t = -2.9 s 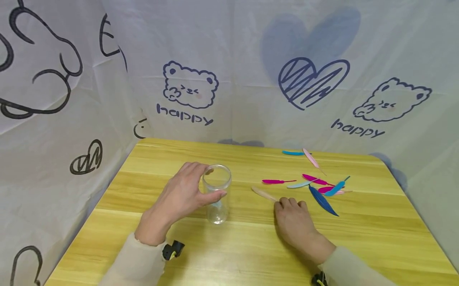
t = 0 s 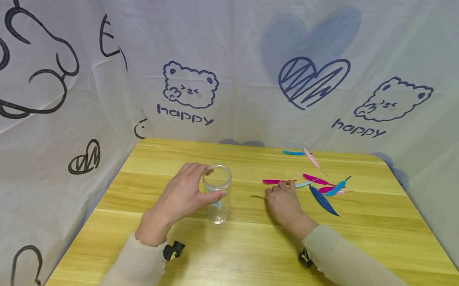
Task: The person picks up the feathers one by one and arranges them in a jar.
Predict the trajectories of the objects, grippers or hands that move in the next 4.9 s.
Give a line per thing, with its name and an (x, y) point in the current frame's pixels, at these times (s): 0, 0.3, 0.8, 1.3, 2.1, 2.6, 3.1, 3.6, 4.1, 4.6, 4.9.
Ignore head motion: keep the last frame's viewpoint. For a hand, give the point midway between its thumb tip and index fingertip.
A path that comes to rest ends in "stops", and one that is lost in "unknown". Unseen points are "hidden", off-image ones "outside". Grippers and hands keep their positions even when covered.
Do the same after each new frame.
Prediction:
cream feather: (258, 196) (261, 193) (262, 192) (262, 186) (264, 173) (260, 167) (247, 159) (221, 152) (192, 153) (190, 161) (198, 164)
right hand: (269, 194) (269, 192) (268, 189) (268, 185) (267, 177) (265, 171) (253, 160) (230, 154) (205, 157) (200, 167) (204, 170)

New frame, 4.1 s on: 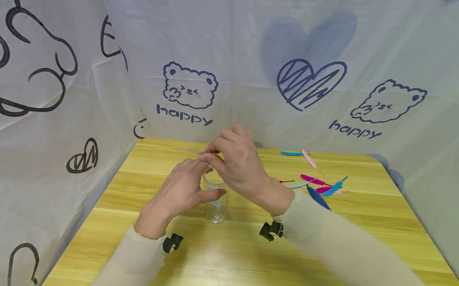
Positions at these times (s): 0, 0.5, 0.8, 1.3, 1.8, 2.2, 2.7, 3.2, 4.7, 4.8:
cream feather: (192, 152) (190, 160) (197, 164) hidden hidden hidden hidden hidden hidden hidden
magenta feather: (283, 181) (283, 181) (283, 181) (283, 181) (283, 181) (283, 181) (283, 181) (264, 182) (262, 186) (262, 186)
right hand: (204, 156) (200, 166) (203, 169) (210, 166) (243, 156) (274, 160) (277, 180) (271, 189) stops

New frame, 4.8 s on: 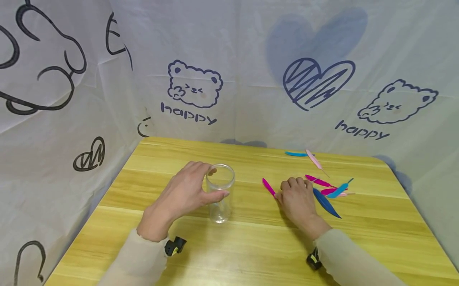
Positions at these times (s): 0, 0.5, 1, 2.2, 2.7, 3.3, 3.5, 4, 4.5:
magenta feather: (270, 188) (269, 186) (268, 186) (263, 194) (263, 190) (264, 194) (263, 192) (265, 184) (269, 177)
right hand: (276, 190) (274, 191) (272, 191) (269, 193) (268, 192) (267, 192) (267, 190) (270, 183) (270, 177)

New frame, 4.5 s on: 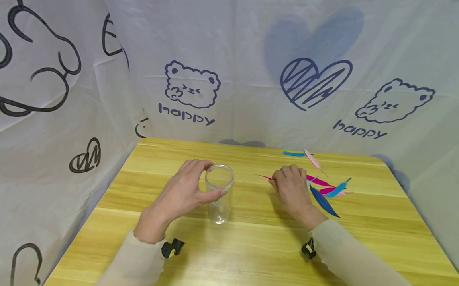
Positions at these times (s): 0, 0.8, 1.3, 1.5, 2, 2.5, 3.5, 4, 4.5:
magenta feather: (267, 177) (267, 168) (257, 157) (253, 154) (240, 149) (226, 150) (208, 168) (217, 170) (222, 202)
right hand: (269, 177) (269, 168) (261, 159) (258, 155) (245, 151) (232, 151) (213, 168) (218, 169) (218, 169)

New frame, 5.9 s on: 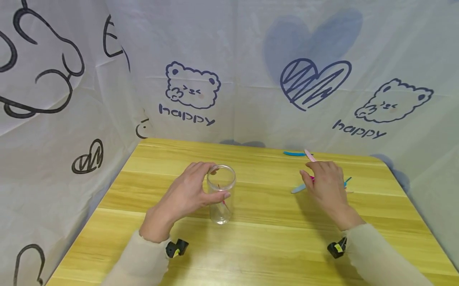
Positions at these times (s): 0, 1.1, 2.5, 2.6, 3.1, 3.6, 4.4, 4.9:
pale blue feather: (299, 188) (290, 186) (273, 188) (272, 188) (274, 188) (271, 188) stops
large dark blue feather: (317, 201) (317, 201) (324, 197) (323, 197) (329, 198) stops
right hand: (299, 167) (282, 192) (277, 193) (276, 194) (284, 181) (277, 185) stops

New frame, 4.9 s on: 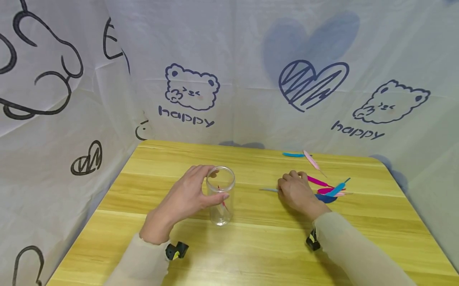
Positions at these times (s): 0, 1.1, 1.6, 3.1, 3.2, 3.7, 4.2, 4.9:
pale blue feather: (270, 190) (273, 187) (274, 179) (254, 146) (251, 144) (232, 146) (217, 144) (192, 158)
right hand: (276, 188) (279, 185) (278, 177) (263, 148) (261, 148) (244, 148) (230, 148) (206, 157)

